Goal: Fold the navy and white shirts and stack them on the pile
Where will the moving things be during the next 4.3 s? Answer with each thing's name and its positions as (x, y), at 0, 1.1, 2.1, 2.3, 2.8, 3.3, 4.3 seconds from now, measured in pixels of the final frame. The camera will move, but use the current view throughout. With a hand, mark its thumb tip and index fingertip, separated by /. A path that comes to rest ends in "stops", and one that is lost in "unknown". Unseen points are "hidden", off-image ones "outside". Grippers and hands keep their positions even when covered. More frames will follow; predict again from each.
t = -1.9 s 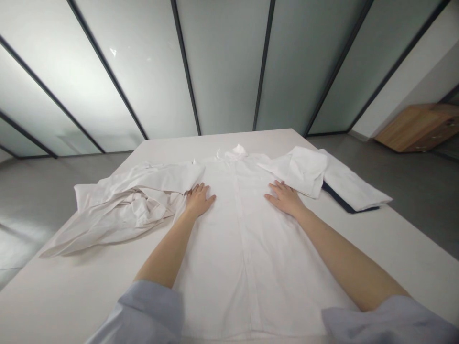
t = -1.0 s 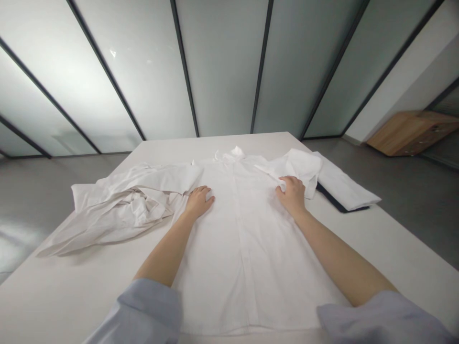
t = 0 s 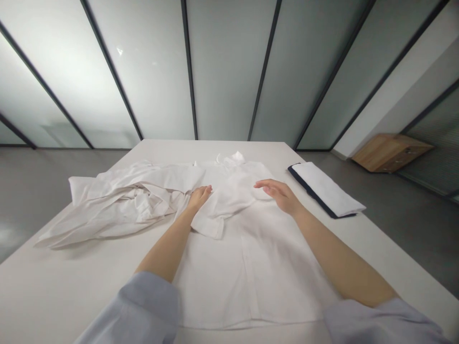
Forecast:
white button-up shirt: (242, 225) (237, 222) (236, 222) (235, 222) (236, 220) (236, 215) (234, 217)
left hand: (209, 186)/(212, 194) (208, 221)/(211, 217) (210, 204)/(208, 194) (210, 204)/(208, 194) (211, 202)/(204, 190) (210, 199)/(204, 188) (187, 188)/(183, 186)
right hand: (261, 189)/(254, 188) (270, 186)/(270, 184) (260, 195)/(265, 188) (262, 196)/(263, 191) (255, 196)/(258, 187) (257, 196)/(257, 191) (258, 200)/(257, 193)

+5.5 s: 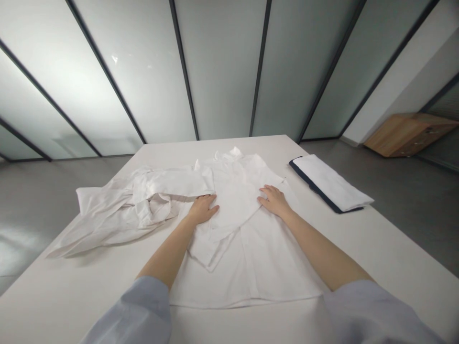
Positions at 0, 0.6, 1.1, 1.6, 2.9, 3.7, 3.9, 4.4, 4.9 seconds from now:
left hand: (217, 207)/(217, 197) (219, 207)/(219, 199) (220, 207)/(219, 199) (215, 203)/(215, 195) (215, 203)/(215, 195) (215, 203)/(217, 195) (214, 202)/(218, 197) (217, 192)/(220, 194) (202, 198)/(206, 188)
right hand: (260, 198)/(259, 190) (214, 185)/(212, 180) (213, 176)/(212, 178) (239, 178)/(237, 174) (229, 199)/(231, 191) (311, 180)/(304, 183) unknown

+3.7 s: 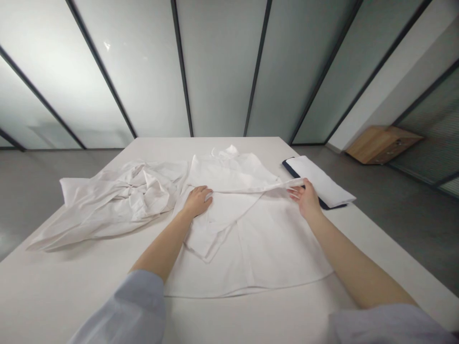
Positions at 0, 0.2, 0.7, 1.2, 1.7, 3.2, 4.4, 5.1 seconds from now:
white button-up shirt: (235, 212) (236, 211) (236, 210) (235, 211) (234, 212) (237, 231) stops
left hand: (210, 198)/(212, 191) (210, 197)/(214, 192) (213, 188)/(215, 190) (197, 193)/(201, 183) (197, 195)/(193, 185) (211, 181)/(204, 174) (211, 192)/(207, 184) (209, 195)/(204, 185)

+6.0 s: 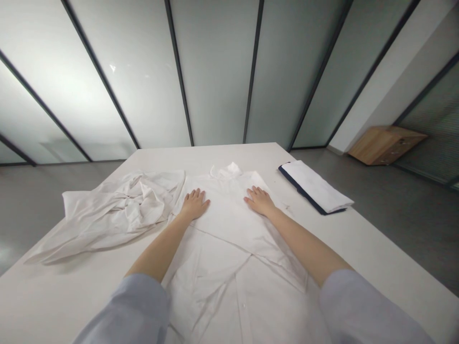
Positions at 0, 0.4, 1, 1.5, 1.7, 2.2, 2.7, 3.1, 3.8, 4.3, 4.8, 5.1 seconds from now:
left hand: (208, 201)/(203, 193) (210, 192)/(206, 187) (211, 183)/(211, 180) (208, 190)/(212, 190) (213, 181)/(213, 179) (213, 191)/(203, 180) (214, 198)/(207, 185) (196, 185)/(200, 183) (213, 189)/(212, 180) (212, 189)/(209, 184) (210, 192)/(212, 191) (212, 191)/(212, 190)
right hand: (245, 198)/(247, 190) (246, 192)/(246, 189) (241, 180)/(240, 178) (246, 184)/(242, 186) (237, 184)/(237, 178) (235, 189)/(240, 181) (236, 189)/(240, 182) (237, 188)/(240, 182) (235, 189)/(238, 181) (250, 183)/(247, 184) (245, 187)/(242, 185) (245, 185)/(244, 181)

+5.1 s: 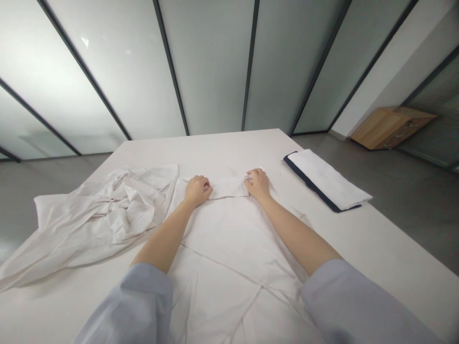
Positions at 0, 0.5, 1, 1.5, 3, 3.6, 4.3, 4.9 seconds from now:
white button-up shirt: (232, 258) (232, 258) (232, 257) (230, 245) (228, 194) (227, 196) (226, 190) (226, 187)
left hand: (209, 187)/(210, 186) (216, 191)/(212, 180) (227, 208)/(221, 196) (233, 207)/(222, 192) (212, 194)/(206, 189) (203, 205)/(202, 204) (213, 213)/(207, 207) (221, 232)/(219, 210)
right hand: (247, 180)/(245, 174) (239, 182)/(239, 177) (242, 181)/(243, 179) (245, 189)/(245, 181) (244, 203)/(244, 192) (246, 205)/(245, 201) (237, 213)/(240, 204) (240, 212)/(236, 211)

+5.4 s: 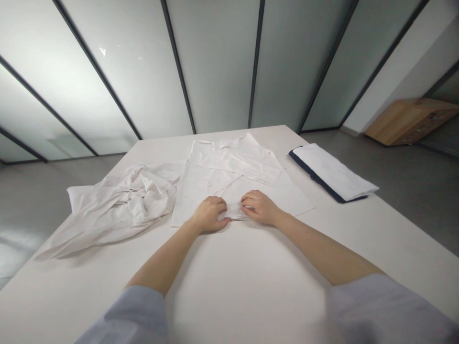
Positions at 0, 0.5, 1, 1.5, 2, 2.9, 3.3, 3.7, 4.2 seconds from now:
white button-up shirt: (234, 178) (233, 176) (235, 176) (236, 172) (239, 181) (235, 191) (236, 190) (237, 192) (239, 196)
left hand: (228, 221)/(228, 213) (228, 211)/(225, 214) (215, 211)/(221, 203) (200, 205)/(206, 199) (180, 216)/(187, 217) (206, 167)/(201, 158) (219, 181)/(207, 173) (214, 183)/(202, 176) (232, 212)/(231, 191)
right hand: (241, 208)/(240, 211) (242, 216)/(239, 213) (256, 206)/(245, 203) (285, 202)/(272, 197) (309, 202)/(295, 199) (259, 158)/(260, 152) (249, 183)/(254, 175) (252, 182)/(259, 174) (254, 182)/(257, 175)

